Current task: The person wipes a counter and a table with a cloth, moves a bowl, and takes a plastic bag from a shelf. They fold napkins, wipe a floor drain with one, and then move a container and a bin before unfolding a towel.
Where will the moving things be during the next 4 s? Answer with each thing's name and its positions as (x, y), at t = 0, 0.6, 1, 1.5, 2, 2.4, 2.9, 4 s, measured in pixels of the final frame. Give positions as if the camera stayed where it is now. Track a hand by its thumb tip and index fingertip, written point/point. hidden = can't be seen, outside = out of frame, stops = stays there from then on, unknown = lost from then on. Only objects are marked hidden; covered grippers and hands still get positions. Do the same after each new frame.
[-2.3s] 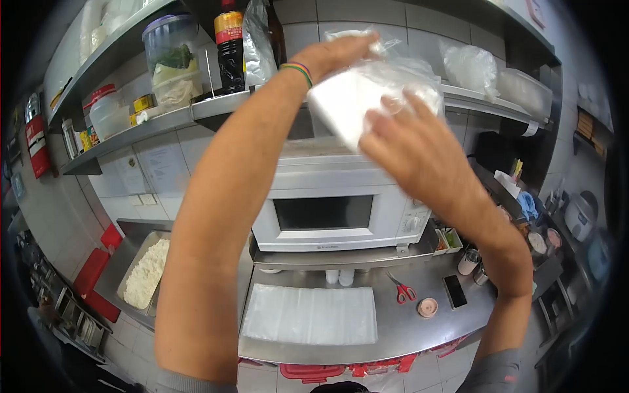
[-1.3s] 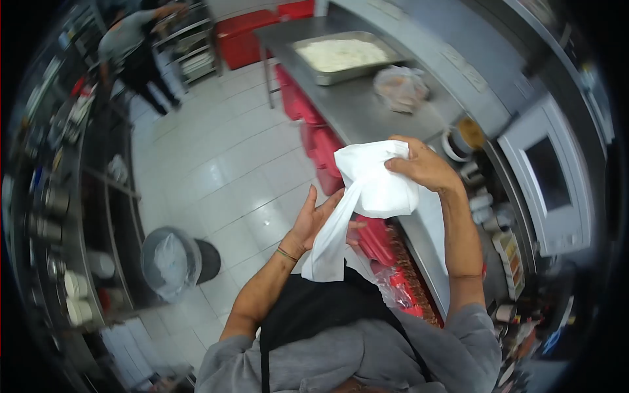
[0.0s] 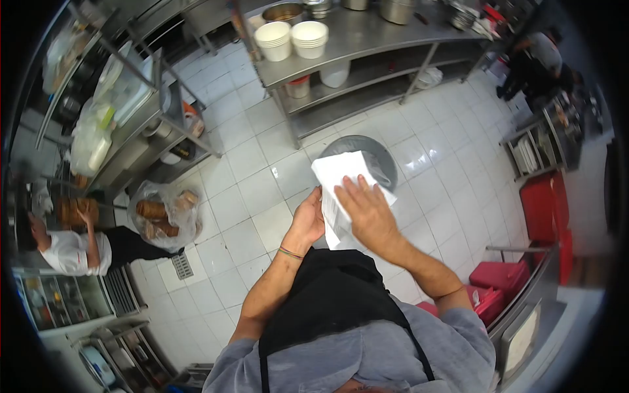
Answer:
stack of white paper napkins: (346, 187) (229, 169) (212, 138) (176, 96) (175, 51) (193, 31) (189, 22) outside
left hand: (315, 187)/(336, 187) (225, 164)/(230, 159) (202, 134)/(206, 126) (171, 96)/(175, 97) (167, 56)/(168, 56) (183, 31)/(192, 32) (185, 22)/(188, 23) outside
right hand: (355, 208)/(342, 186) (232, 190)/(232, 161) (216, 136)/(225, 123) (183, 91)/(177, 85) (181, 51)/(177, 45) (197, 32)/(201, 22) (189, 20)/(194, 20) outside

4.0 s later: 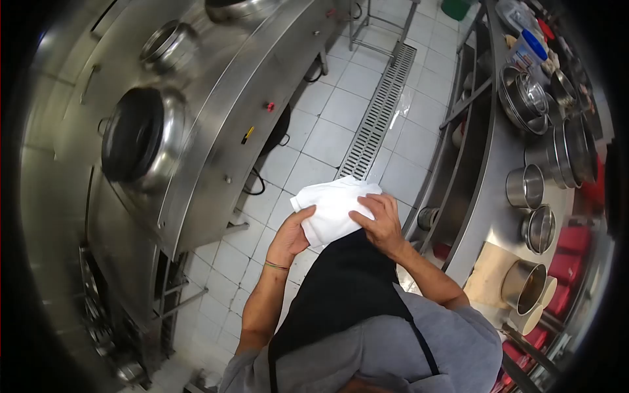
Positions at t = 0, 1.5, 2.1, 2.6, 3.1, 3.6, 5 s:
stack of white paper napkins: (334, 208) (379, 16) (443, 32) (453, 40) (433, 0) hidden hidden
folded white napkin: hidden hidden hidden hidden (458, 27) (466, 20) (497, 5)
left hand: (311, 206)/(324, 199) (375, 6)/(388, 16) (438, 32)/(438, 33) (448, 32)/(448, 36) outside unknown
right hand: (367, 221)/(354, 214) (384, 22)/(382, 26) (446, 34)/(444, 34) (461, 44)/(461, 43) (465, 30)/(464, 31) (473, 23)/(471, 24) (502, 7)/(502, 9)

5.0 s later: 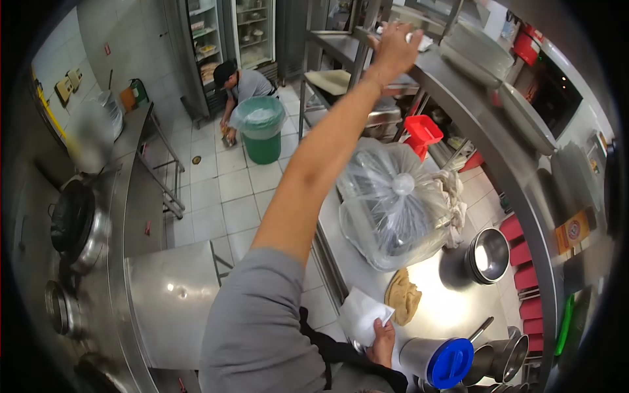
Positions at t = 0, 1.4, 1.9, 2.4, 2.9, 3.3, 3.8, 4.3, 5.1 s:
folded white napkin: (365, 315) (301, 388) outside outside outside outside outside outside outside
left hand: (420, 41)/(412, 35) outside/(296, 383) (210, 390)/(214, 381) outside outside outside outside outside outside
right hand: (377, 320)/(376, 312) (328, 387)/(307, 386) unknown

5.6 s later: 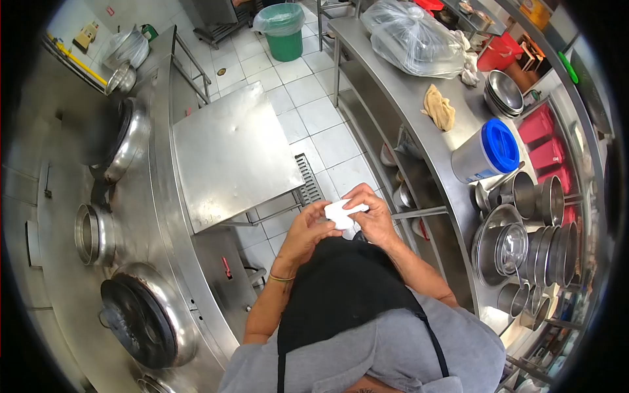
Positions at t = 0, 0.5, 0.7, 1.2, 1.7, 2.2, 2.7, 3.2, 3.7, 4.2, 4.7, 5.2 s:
folded white napkin: (344, 214) (338, 211) (338, 208) (365, 225) (382, 216) (393, 233) (372, 217) (330, 199) (315, 200) (311, 202) stops
small square steel table: (236, 157) (236, 157) (236, 157) (236, 157) (236, 157) (236, 157) (236, 157) (236, 157) (235, 136) (241, 134) stops
left hand: (328, 214)/(335, 206) (329, 214)/(329, 208) (334, 214)/(329, 208) (357, 222)/(358, 226) (355, 239)/(350, 236) (330, 337)/(341, 315) (237, 225)/(247, 227) (302, 192)/(290, 183) (298, 184)/(299, 190) (297, 177)/(297, 183) (298, 179)/(295, 186) (299, 182)/(298, 187)
right hand: (347, 215)/(344, 210) (341, 214)/(334, 205) (339, 210)/(340, 208) (366, 223)/(367, 223) (386, 214)/(386, 214) (392, 232)/(394, 229) (374, 220)/(376, 216) (331, 199)/(334, 197) (316, 200)/(318, 198) (313, 202)/(313, 199) stops

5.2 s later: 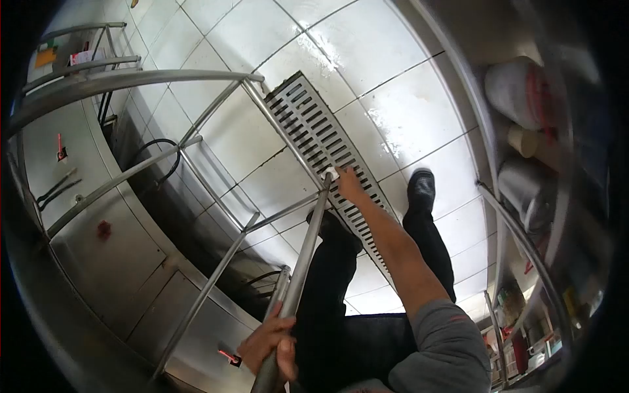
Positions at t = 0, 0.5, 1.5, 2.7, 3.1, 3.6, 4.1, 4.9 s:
folded white napkin: (332, 174) (296, 232) hidden hidden hidden hidden hidden hidden
small square steel table: (54, 300) (118, 255) (98, 282) (94, 229) stops
left hand: (283, 338)/(287, 338) (263, 364)/(252, 350) (159, 391)/(159, 382) unknown
right hand: (339, 182)/(337, 171) (348, 265)/(345, 247) outside unknown

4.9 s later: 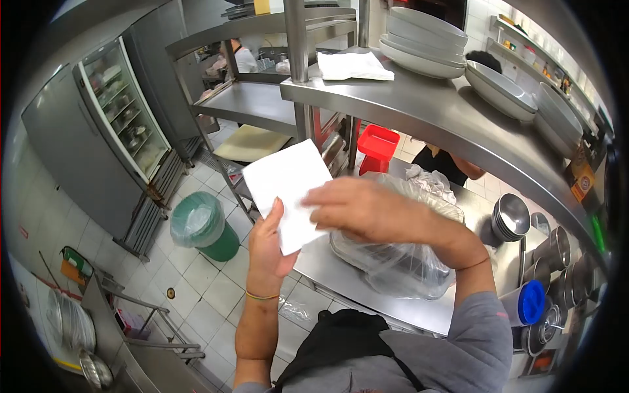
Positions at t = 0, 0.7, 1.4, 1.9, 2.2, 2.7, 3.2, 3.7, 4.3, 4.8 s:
white paper napkins: (289, 192) (289, 192) (284, 178) (283, 175) (291, 176) (325, 183) (334, 231) (295, 221) (300, 252) (270, 321)
left hand: (277, 200)/(294, 188) (271, 192)/(287, 186) (268, 171)/(286, 174) (268, 169)/(286, 171) (275, 168)/(296, 167) (303, 177)/(331, 181) (318, 225)/(334, 230) (287, 208)/(299, 215) (303, 237)/(310, 240) (293, 299)/(304, 310)
right hand: (333, 221)/(328, 215) (358, 69)/(359, 64) (351, 68)/(356, 67) (353, 64)/(357, 66) (362, 54)/(366, 54) (309, 226)/(315, 217) (311, 270)/(320, 261) (300, 218)/(310, 214) (308, 253)/(320, 252) (276, 339)/(276, 335)

